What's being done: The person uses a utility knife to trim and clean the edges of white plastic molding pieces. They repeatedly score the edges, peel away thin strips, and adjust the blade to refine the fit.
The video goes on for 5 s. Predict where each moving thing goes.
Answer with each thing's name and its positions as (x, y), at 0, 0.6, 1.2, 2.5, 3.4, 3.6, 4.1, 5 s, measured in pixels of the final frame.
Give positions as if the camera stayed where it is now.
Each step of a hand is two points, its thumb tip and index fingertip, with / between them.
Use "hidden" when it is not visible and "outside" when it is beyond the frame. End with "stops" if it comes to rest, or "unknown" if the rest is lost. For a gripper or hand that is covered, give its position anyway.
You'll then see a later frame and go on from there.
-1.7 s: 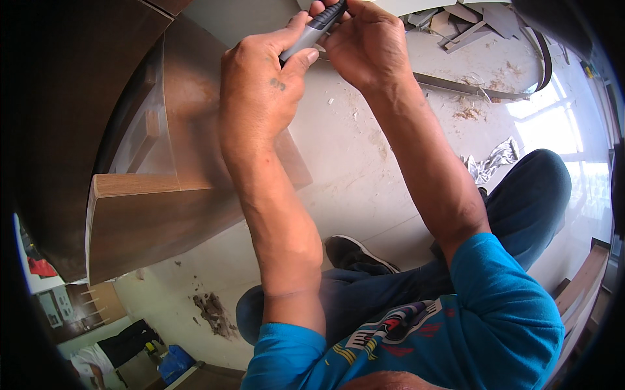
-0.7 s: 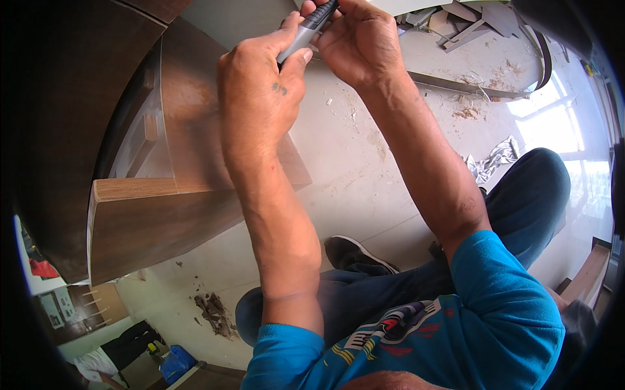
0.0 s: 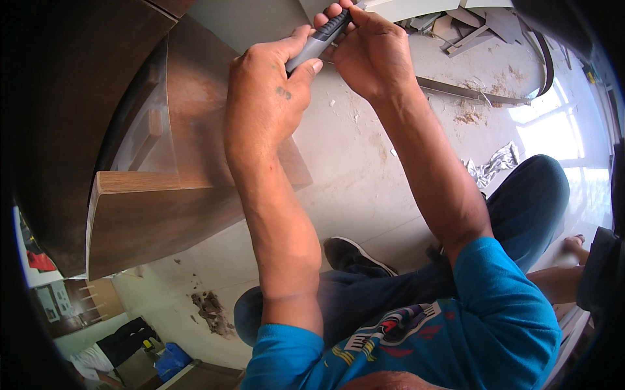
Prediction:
gray and black utility knife: (318, 41) (327, 29) (324, 32) stops
left hand: (311, 57)/(304, 29) (329, 43)/(318, 20) (324, 42)/(315, 5) (323, 41)/(316, 7) (325, 46)/(316, 7) stops
right hand: (355, 9)/(340, 3) outside outside outside stops

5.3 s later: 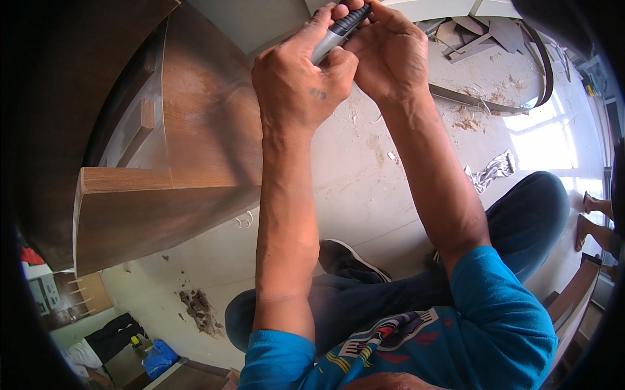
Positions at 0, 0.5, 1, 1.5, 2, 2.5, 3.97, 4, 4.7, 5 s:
gray and black utility knife: (338, 32) (328, 25) (335, 32) (328, 25) (336, 31) (471, 51) (531, 103) (531, 103) (519, 96) (509, 109)
left hand: (337, 47)/(333, 7) (330, 40)/(322, 2) (333, 47)/(327, 9) (330, 39)/(320, 3) (335, 46)/(334, 7) (343, 8)/(334, 3) outside outside outside outside
right hand: outside/(361, 1) outside outside outside (387, 3)/outside (502, 20)/(491, 12) (540, 48)/(531, 46) (541, 48)/(531, 47) (529, 45)/(513, 43) (510, 46)/(495, 45)

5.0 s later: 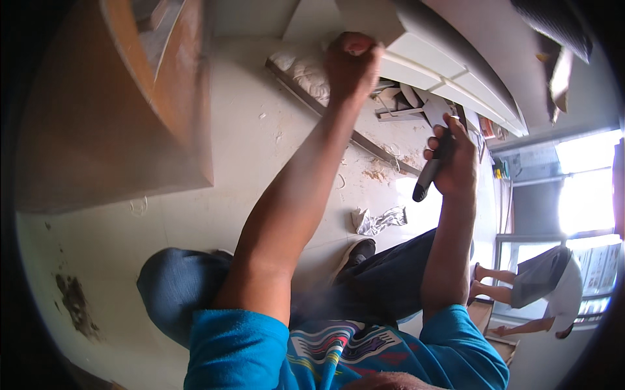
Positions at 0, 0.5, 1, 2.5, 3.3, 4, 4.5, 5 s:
gray and black utility knife: (434, 164) (421, 163) (424, 159) (482, 139) (490, 164) (469, 137) (464, 128) (448, 110)
left hand: (378, 47)/(372, 43) (402, 80)/(401, 85) (440, 114)/(434, 122) (438, 68)/(432, 75) (453, 97)/(439, 85) (443, 98)/(441, 75) (446, 98)/(445, 80) (434, 86)/(434, 100)
right hand: (454, 121)/(441, 117) (425, 117)/(416, 122) (420, 155)/(422, 156) (493, 125)/(479, 120) (505, 149)/(487, 148) (474, 129)/(464, 121) (467, 124)/(457, 122) (451, 107)/(440, 107)

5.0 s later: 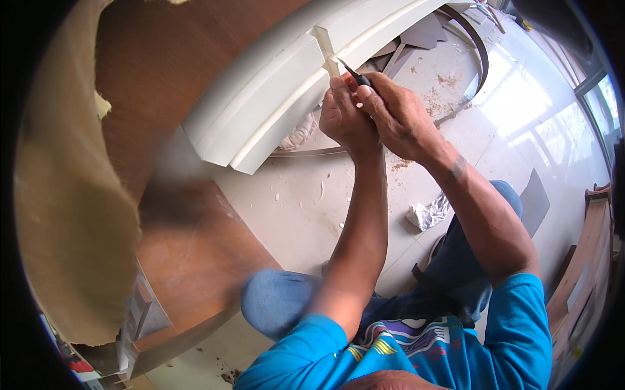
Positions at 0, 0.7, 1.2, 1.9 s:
gray and black utility knife: (369, 90) (421, 72) (427, 78) (366, 88)
left hand: (332, 78)/(356, 82) (373, 52)/(318, 32) (364, 70)/(325, 57) (331, 78)/(356, 79)
right hand: (363, 89)/(363, 91) (415, 67)/(407, 70) (421, 73)/(418, 81) (361, 88)/(362, 94)

